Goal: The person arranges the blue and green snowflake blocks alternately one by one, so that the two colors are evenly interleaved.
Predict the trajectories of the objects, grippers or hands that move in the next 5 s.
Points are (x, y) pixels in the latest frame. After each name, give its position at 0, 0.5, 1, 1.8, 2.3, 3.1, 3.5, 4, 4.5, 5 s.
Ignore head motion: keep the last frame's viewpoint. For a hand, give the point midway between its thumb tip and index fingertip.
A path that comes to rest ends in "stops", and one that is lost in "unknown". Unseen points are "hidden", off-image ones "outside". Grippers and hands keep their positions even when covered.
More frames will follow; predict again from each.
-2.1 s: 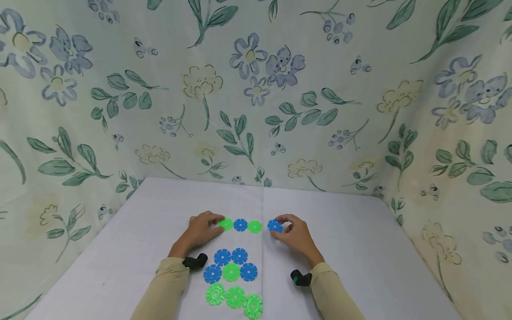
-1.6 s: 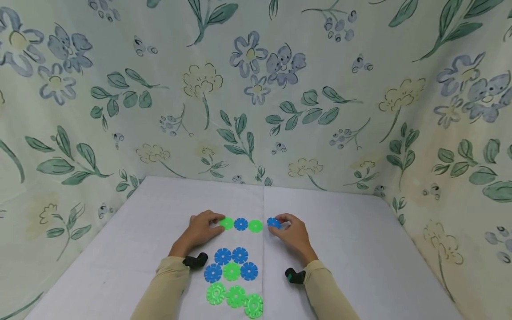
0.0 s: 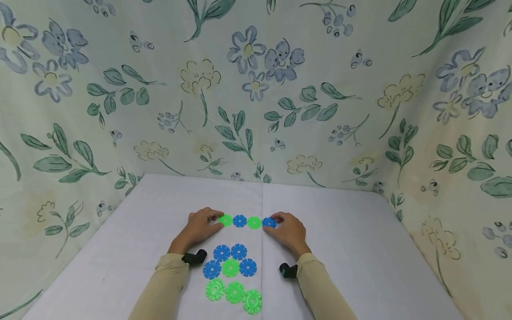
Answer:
right hand: (272, 224) (272, 225) (272, 225) (276, 225) (275, 230) (270, 239) (262, 256) (254, 280) (255, 298) (256, 303)

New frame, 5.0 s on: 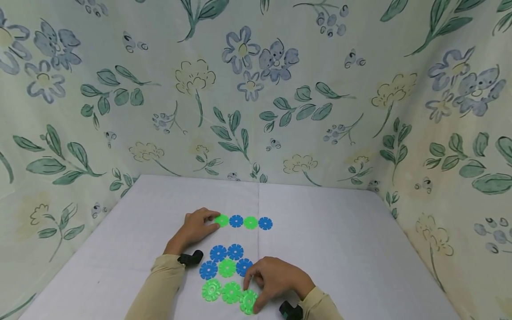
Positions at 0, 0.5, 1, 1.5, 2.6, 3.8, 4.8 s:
green snowflake block: (249, 301) (249, 301) (247, 300) (247, 300) (248, 295) (262, 252) (275, 230)
right hand: (252, 303) (251, 304) (248, 304) (249, 304) (252, 295) (265, 251) (278, 228)

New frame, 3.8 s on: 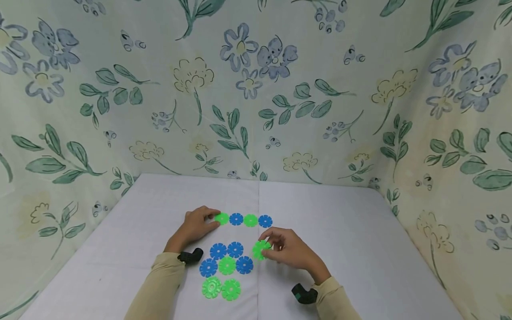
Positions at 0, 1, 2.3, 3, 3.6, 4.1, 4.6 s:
green snowflake block: (262, 250) (275, 228) (281, 209) (282, 216) (281, 221) stops
right hand: (264, 249) (277, 226) (285, 207) (286, 213) (285, 218) stops

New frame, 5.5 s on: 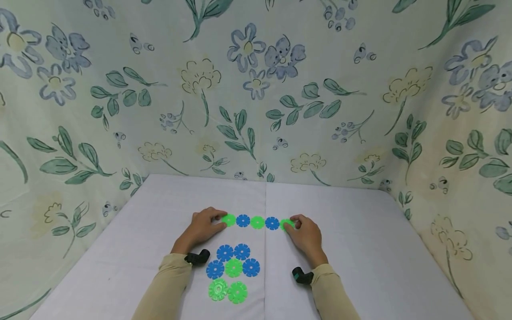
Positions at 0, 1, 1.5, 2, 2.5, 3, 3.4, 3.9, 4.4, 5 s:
right hand: (292, 224) (290, 224) (282, 218) (276, 223) (266, 236) (261, 247) (257, 261) (254, 269) stops

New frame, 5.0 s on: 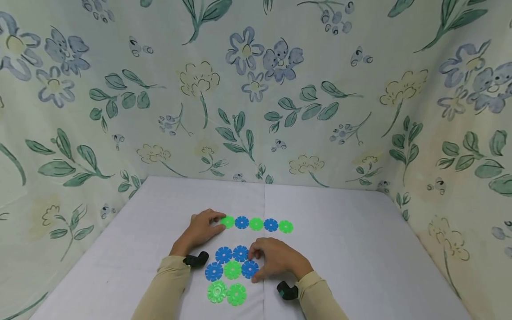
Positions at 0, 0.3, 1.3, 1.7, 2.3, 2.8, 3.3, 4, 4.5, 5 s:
blue snowflake block: (250, 269) (250, 270) (249, 270) (250, 270) (248, 269) (249, 270) (249, 267) (255, 246) (264, 235) (277, 220)
right hand: (255, 272) (254, 272) (254, 273) (253, 272) (253, 270) (253, 269) (252, 266) (259, 246) (269, 234) (283, 220)

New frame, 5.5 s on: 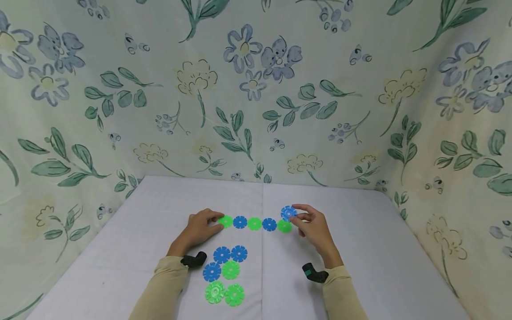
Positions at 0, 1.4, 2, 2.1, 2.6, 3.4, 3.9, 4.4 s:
blue snowflake block: (288, 213) (299, 222) stops
right hand: (295, 213) (305, 221) (307, 224) (307, 225) (308, 226) (308, 226) (305, 224) (301, 220)

